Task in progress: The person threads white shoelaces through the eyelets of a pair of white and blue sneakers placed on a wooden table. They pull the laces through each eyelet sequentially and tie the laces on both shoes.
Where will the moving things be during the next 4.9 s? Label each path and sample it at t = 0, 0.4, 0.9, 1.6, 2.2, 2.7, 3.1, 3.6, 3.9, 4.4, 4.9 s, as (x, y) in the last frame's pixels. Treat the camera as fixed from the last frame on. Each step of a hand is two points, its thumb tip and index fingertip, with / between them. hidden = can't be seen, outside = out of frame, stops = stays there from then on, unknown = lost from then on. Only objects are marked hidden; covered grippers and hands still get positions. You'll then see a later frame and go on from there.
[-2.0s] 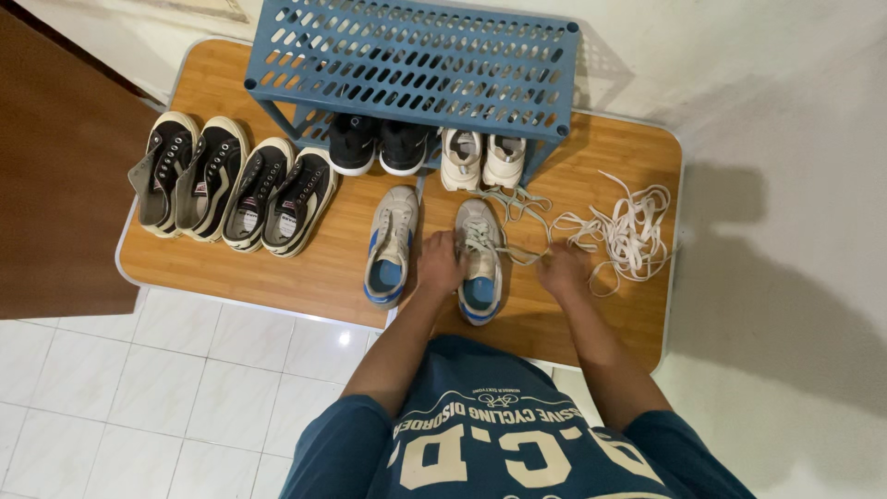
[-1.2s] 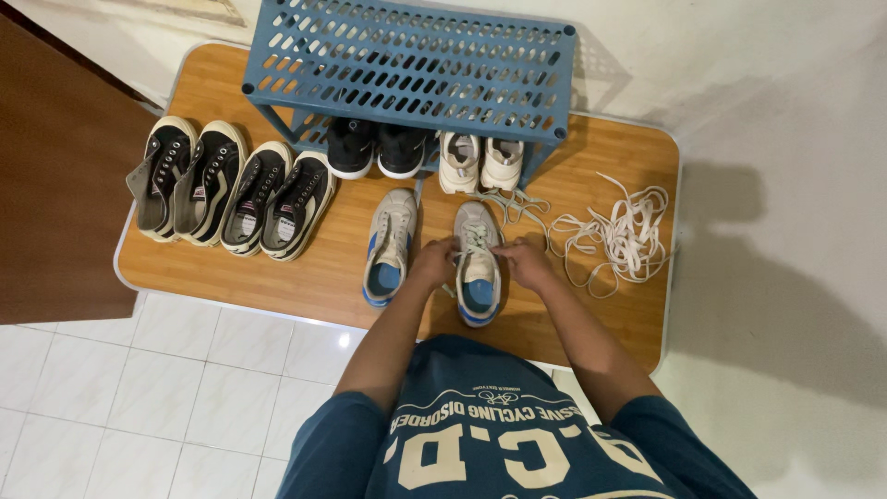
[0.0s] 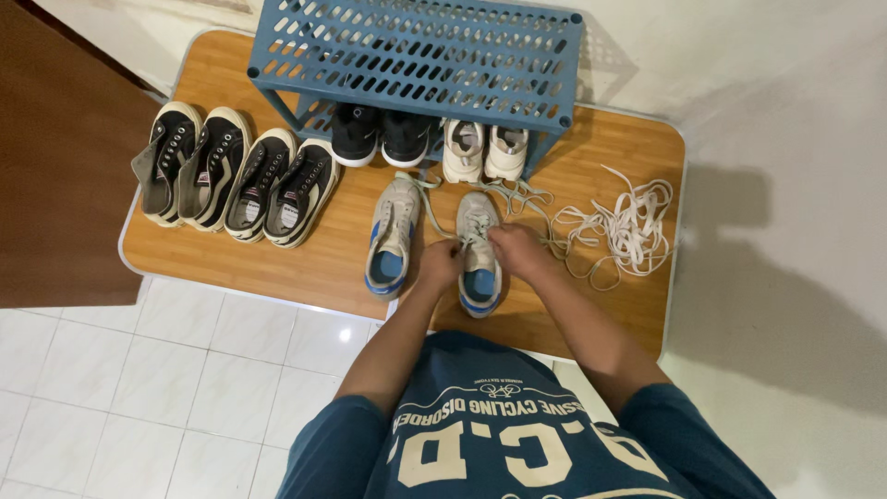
white and blue sneaker: (478, 254) (480, 254) (483, 258) (482, 257) (480, 256) (486, 251) (482, 248) (482, 245) (484, 244) (497, 239) (497, 239)
white shoelace: (477, 238) (469, 243) (466, 244) (460, 246) (473, 243) (463, 243) (473, 237) (468, 236) (451, 223) (431, 200) (462, 190)
left hand: (463, 251)/(460, 250) (459, 255)/(459, 248) (459, 255)/(460, 254) (355, 208)/(356, 208) (451, 248)/(454, 243) (418, 250)/(405, 249) (450, 232)/(458, 221) (442, 238)/(438, 229) (401, 202)/(399, 200) (412, 175)/(407, 174) (446, 193)/(449, 192)
right hand: (492, 242)/(490, 238) (477, 249)/(478, 245) (473, 253)/(472, 250) (499, 253)/(506, 254) (494, 257)/(501, 258) (506, 251)/(510, 257) (502, 251)/(506, 254) (503, 252)/(505, 255) (499, 248)/(506, 243) (438, 186)/(440, 189) (488, 155)/(482, 152)

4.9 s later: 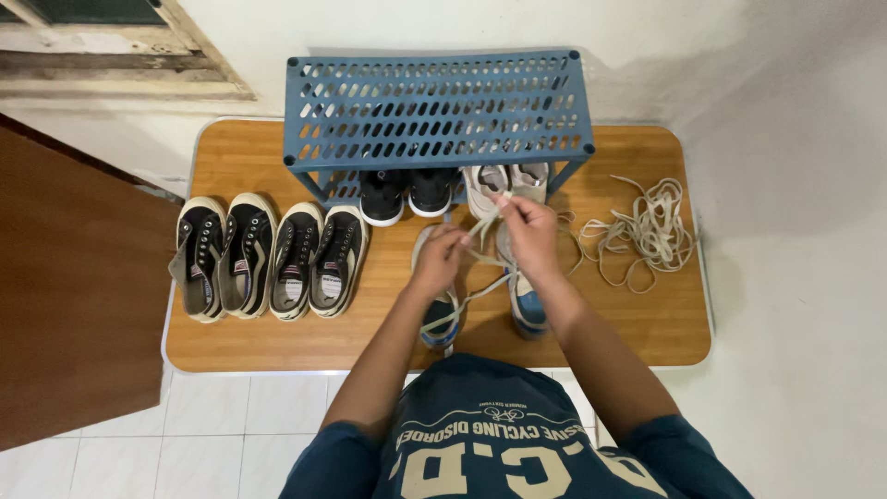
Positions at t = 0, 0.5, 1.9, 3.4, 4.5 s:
white and blue sneaker: (524, 279) (524, 279) (524, 279) (509, 271) (507, 274)
white shoelace: (481, 236) (493, 261) (497, 257) (496, 265) (529, 265)
left hand: (465, 240)/(468, 238) (463, 256)/(463, 256) (476, 233)/(470, 236) (513, 267)/(510, 266) (492, 279)/(479, 274)
right hand: (501, 201)/(495, 199) (528, 210)/(523, 204) (519, 249)/(511, 258) (529, 271)/(525, 269) (709, 238)/(707, 237)

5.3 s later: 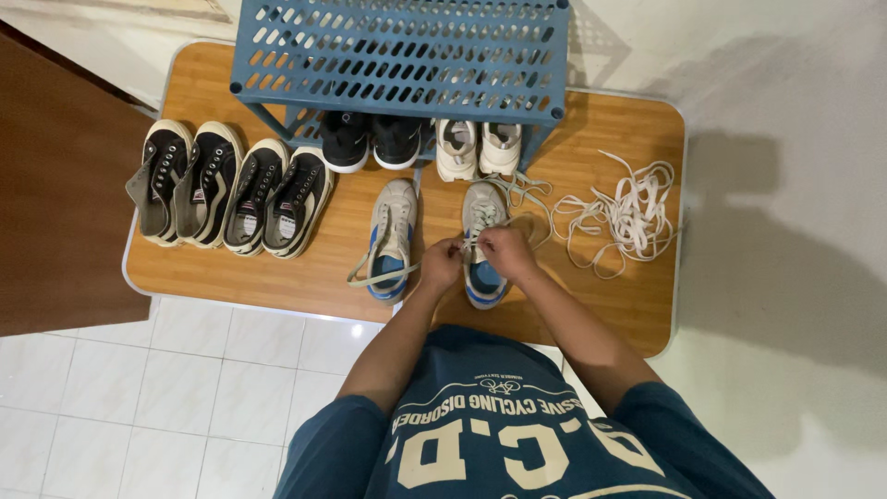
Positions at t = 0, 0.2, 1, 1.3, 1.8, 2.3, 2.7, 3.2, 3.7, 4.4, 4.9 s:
white and blue sneaker: (485, 245) (486, 246) (488, 245) (482, 241) (501, 242) (501, 238) (499, 240) stops
white shoelace: (471, 241) (472, 243) (476, 242) (471, 234) (463, 240) (494, 229) (489, 235) (480, 238) (455, 229) (477, 233) (491, 224)
left hand: (459, 251)/(461, 246) (460, 252)/(462, 247) (460, 243)/(458, 244) (436, 227)/(435, 230) (344, 209)/(347, 212) (475, 242)/(475, 225) (474, 248)/(469, 250) (448, 215)/(458, 218) (333, 169)/(350, 167) (452, 187)/(457, 170) (495, 227)/(498, 210)
right hand: (481, 246)/(480, 243) (481, 249)/(480, 247) (488, 251)/(489, 237) (501, 247)/(507, 246) (522, 242)/(527, 241) (518, 243)/(524, 245) (523, 242)/(528, 246) (521, 246)/(522, 247) (525, 246)/(525, 248) (514, 218)/(516, 222) (500, 224)/(498, 230)

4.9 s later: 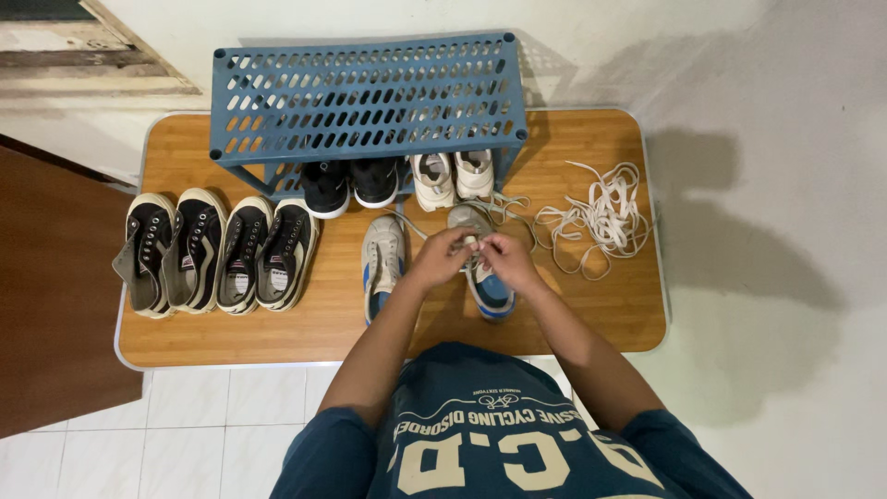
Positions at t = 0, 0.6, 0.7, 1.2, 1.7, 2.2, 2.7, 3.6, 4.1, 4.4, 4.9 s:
white shoelace: (470, 245) (478, 253) (480, 251) (476, 249) (478, 249) (487, 259) (467, 262) (468, 259) (483, 262) (484, 262) (484, 235)
left hand: (473, 248)/(474, 231) (474, 256)/(469, 253) (480, 262)/(474, 257) (485, 260)/(482, 258) (486, 260)/(484, 258) (461, 274)/(436, 258) (458, 279)/(445, 284) (452, 269)/(446, 273) (454, 262)/(453, 266) (468, 255)/(467, 252) (521, 270)/(514, 252)
right hand: (478, 244)/(477, 250) (503, 262)/(508, 254) (504, 266)/(508, 261) (501, 263)/(497, 257) (498, 261)/(493, 264) (566, 246)/(561, 246) (495, 258)/(499, 249) (491, 264)/(490, 257) (515, 275)/(501, 268) (519, 270)/(512, 260) (494, 200)/(482, 206)

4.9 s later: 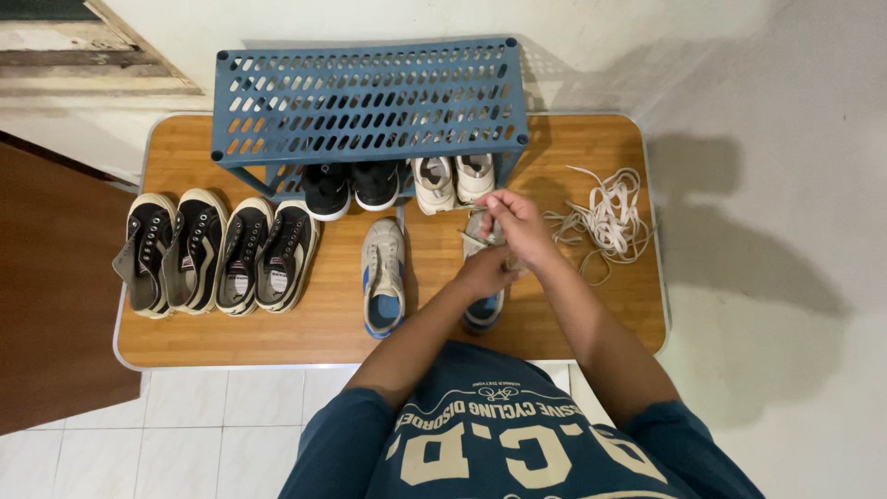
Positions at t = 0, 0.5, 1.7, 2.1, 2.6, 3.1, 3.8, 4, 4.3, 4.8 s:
white shoelace: (482, 238) (488, 241) (485, 259) (482, 250) (487, 252) (485, 269) stops
left hand: (519, 273)/(513, 256) (488, 253)/(494, 249) (481, 255)/(482, 253) (490, 256)/(488, 251) (480, 249)/(480, 248) (439, 259)/(435, 265) (463, 290)/(459, 297) (472, 275)/(464, 266) (471, 268)/(467, 259) (477, 277)/(473, 256)
right hand: (492, 203)/(480, 209) (512, 220)/(508, 224) (501, 268)/(499, 265) (489, 263)/(492, 257) (501, 243)/(517, 251) (560, 263)/(568, 260) (492, 273)/(501, 272) (494, 273)/(499, 276) (498, 264)/(499, 266) (493, 282)/(498, 269)

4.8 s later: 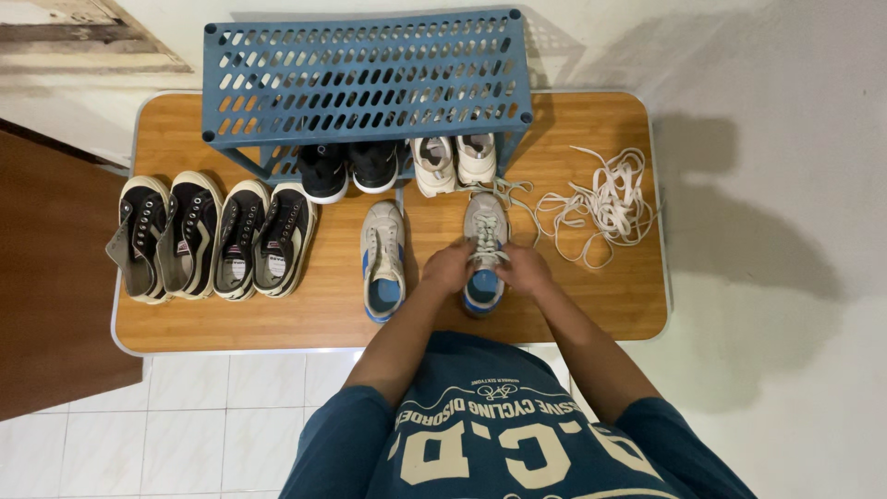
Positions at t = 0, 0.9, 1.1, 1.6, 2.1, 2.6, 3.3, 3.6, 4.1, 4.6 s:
left hand: (479, 265)/(475, 243) (459, 260)/(452, 262) (463, 249)/(470, 251) (487, 256)/(487, 254) (485, 254)/(482, 241) (482, 258)/(479, 247) (462, 261)/(457, 258) (473, 273)/(469, 261) (461, 265)/(449, 256) (446, 255)/(436, 268)
right hand: (495, 270)/(501, 256) (501, 265)/(508, 264) (501, 266)/(507, 265) (497, 256)/(493, 252) (494, 247)/(492, 244) (490, 255)/(489, 255) (509, 258)/(506, 258) (499, 261)/(508, 259) (518, 261)/(527, 261) (533, 255)/(538, 258)

